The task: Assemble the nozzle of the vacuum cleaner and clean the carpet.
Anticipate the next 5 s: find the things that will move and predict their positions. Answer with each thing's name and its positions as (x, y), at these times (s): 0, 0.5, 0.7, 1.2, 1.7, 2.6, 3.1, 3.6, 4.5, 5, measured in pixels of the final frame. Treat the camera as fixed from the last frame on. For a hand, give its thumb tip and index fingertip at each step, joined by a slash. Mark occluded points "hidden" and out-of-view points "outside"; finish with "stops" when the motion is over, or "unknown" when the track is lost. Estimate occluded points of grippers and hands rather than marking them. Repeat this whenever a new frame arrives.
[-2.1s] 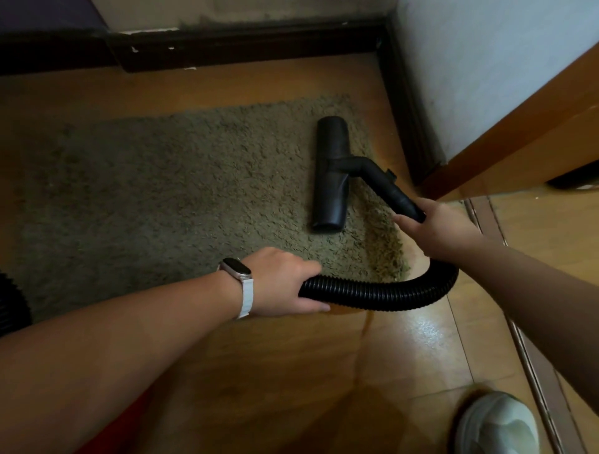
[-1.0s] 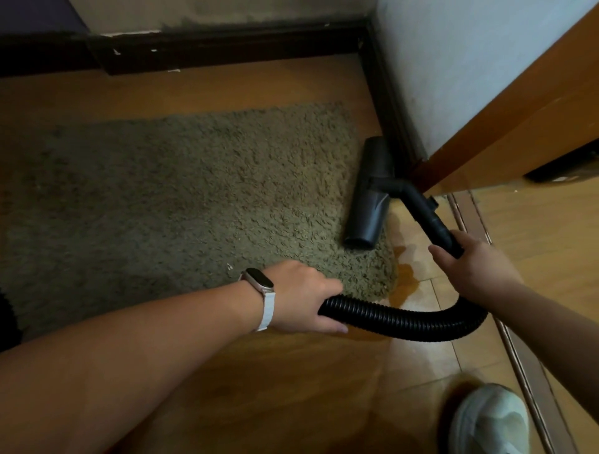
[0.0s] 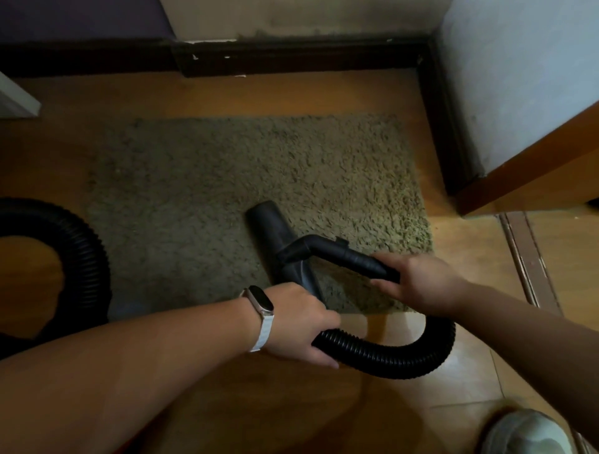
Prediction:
black vacuum hose with floor nozzle: (284, 253) (273, 247) (293, 234) (296, 228) (264, 187) (125, 248) (135, 236) (134, 235) (148, 234) (141, 233)
left hand: (340, 358)/(327, 328) (337, 361)/(322, 332) (341, 346)/(321, 319) (343, 352)/(325, 321) (316, 328)/(300, 300) (202, 418)/(162, 381) outside outside outside outside
right hand: (371, 279)/(367, 253) (355, 262)/(349, 237) (371, 251)/(367, 226) (375, 252)/(375, 234) (349, 218)/(352, 207) (224, 250)/(223, 237) (206, 264)/(209, 249) (178, 279)/(180, 260) (192, 288)/(193, 271) (191, 288)/(189, 263)

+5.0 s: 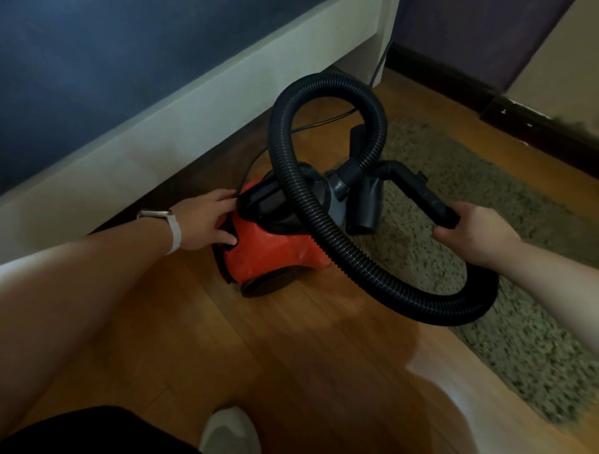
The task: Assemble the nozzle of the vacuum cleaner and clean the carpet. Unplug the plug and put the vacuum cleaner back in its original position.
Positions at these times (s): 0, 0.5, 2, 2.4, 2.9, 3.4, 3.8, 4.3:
black vacuum hose with floor nozzle: (366, 185) (381, 170) (406, 210) (399, 208) stops
left hand: (236, 241)/(247, 199) (298, 244)/(295, 184) (362, 287)/(344, 258) (427, 232)/(400, 191) unknown
right hand: (433, 229)/(438, 217) (456, 234)/(465, 228) (452, 275)/(463, 265) (531, 218)/(523, 193) unknown

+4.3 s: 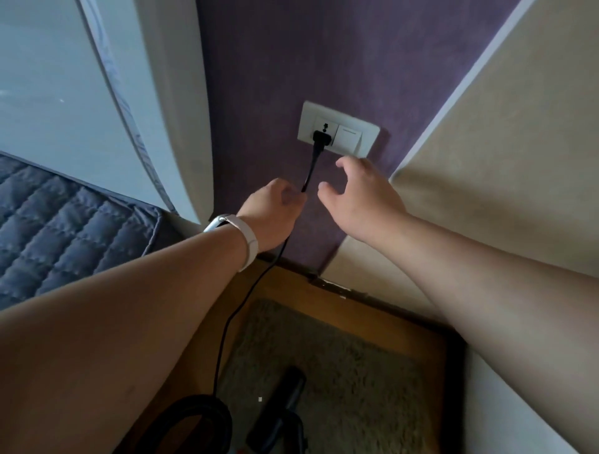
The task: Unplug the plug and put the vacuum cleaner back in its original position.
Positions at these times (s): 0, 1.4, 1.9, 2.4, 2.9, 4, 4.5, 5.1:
black vacuum hose with floor nozzle: (277, 409) (277, 409) (277, 409) (277, 409) (277, 409) (277, 409) outside outside
black power cord with plug: (321, 140) (300, 318) (268, 453) outside outside outside outside outside
left hand: (303, 191)/(297, 192) (260, 416)/(256, 434) outside outside outside outside outside outside
right hand: (321, 178)/(337, 157) (285, 353)/(301, 375) outside outside outside outside outside outside

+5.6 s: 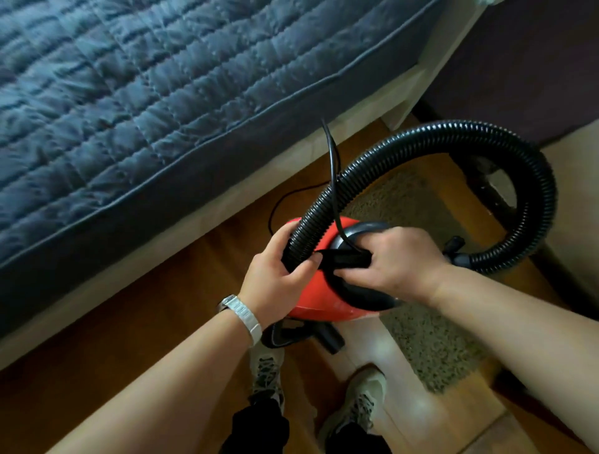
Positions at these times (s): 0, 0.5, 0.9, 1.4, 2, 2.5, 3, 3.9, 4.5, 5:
black vacuum hose with floor nozzle: (320, 332) outside hidden hidden hidden hidden hidden hidden hidden hidden

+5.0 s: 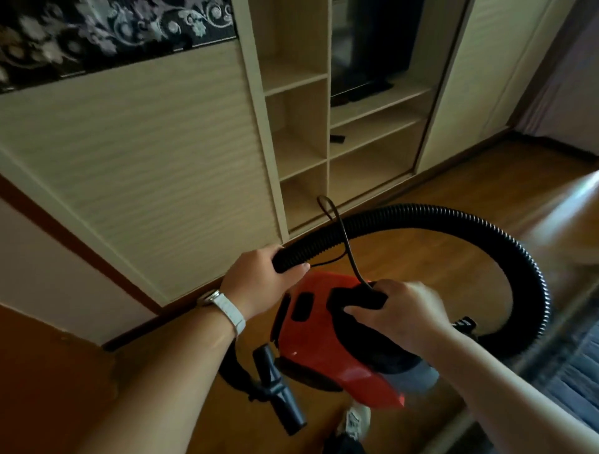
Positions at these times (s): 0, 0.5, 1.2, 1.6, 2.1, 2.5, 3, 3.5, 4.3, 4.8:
black vacuum hose with floor nozzle: (278, 388) (342, 230) (374, 123) (416, 112) (494, 85) (537, 75) outside outside outside outside
red canister vacuum cleaner: (348, 337) (396, 196) (425, 114) (459, 106) (541, 74) (585, 70) outside outside outside outside
black power cord with plug: (464, 325) (492, 190) (485, 114) (516, 109) outside outside outside outside outside outside
left hand: (305, 263)/(288, 271) (373, 153)/(356, 160) (429, 89)/(418, 94) (469, 82)/(458, 88) (547, 52)/(533, 58) outside/(587, 53) outside outside outside outside
right hand: (345, 304)/(367, 301) (399, 174)/(413, 181) (433, 97)/(450, 109) (471, 94)/(484, 105) (555, 63)/(569, 72) outside outside outside outside outside

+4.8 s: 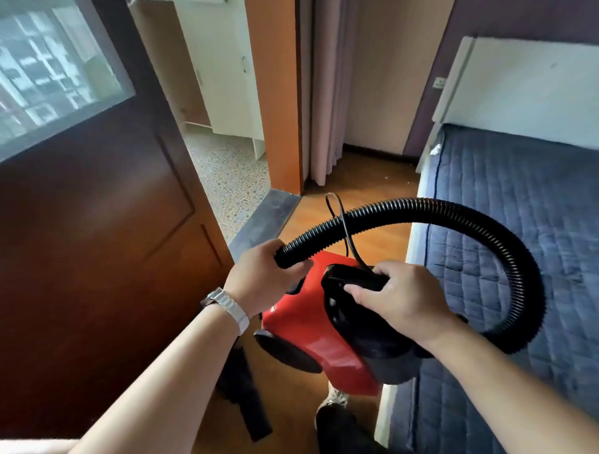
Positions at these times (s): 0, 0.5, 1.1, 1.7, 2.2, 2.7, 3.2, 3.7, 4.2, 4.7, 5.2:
black vacuum hose with floor nozzle: (245, 393) (354, 229) (345, 150) (358, 102) (389, 81) (386, 76) (374, 83) (383, 119) (379, 146) (388, 163) (397, 165)
red canister vacuum cleaner: (335, 323) (373, 180) (383, 131) (387, 92) (406, 68) (399, 67) (394, 79) (385, 116) (379, 143) (376, 159) (377, 160)
black power cord with plug: (460, 320) (457, 171) (444, 120) (432, 85) (445, 61) (433, 55) (421, 71) (406, 111) (397, 140) (393, 150) (392, 150)
left hand: (310, 260)/(292, 266) (352, 149)/(341, 154) (375, 105)/(368, 108) (385, 75)/(377, 77) (397, 59)/(392, 61) (390, 57)/(384, 62) (385, 72)/(381, 76) (379, 113)/(376, 114) (375, 138)/(373, 139) (372, 150)/(369, 153) (373, 155)/(371, 159)
right hand: (347, 288)/(372, 291) (379, 162)/(397, 164) (389, 118)/(404, 121) (394, 82)/(406, 87) (408, 63)/(419, 65) (400, 61)/(410, 62) (392, 77)/(401, 79) (383, 118)/(391, 117) (377, 145)/(383, 145) (376, 157)/(380, 158) (378, 156)/(381, 158)

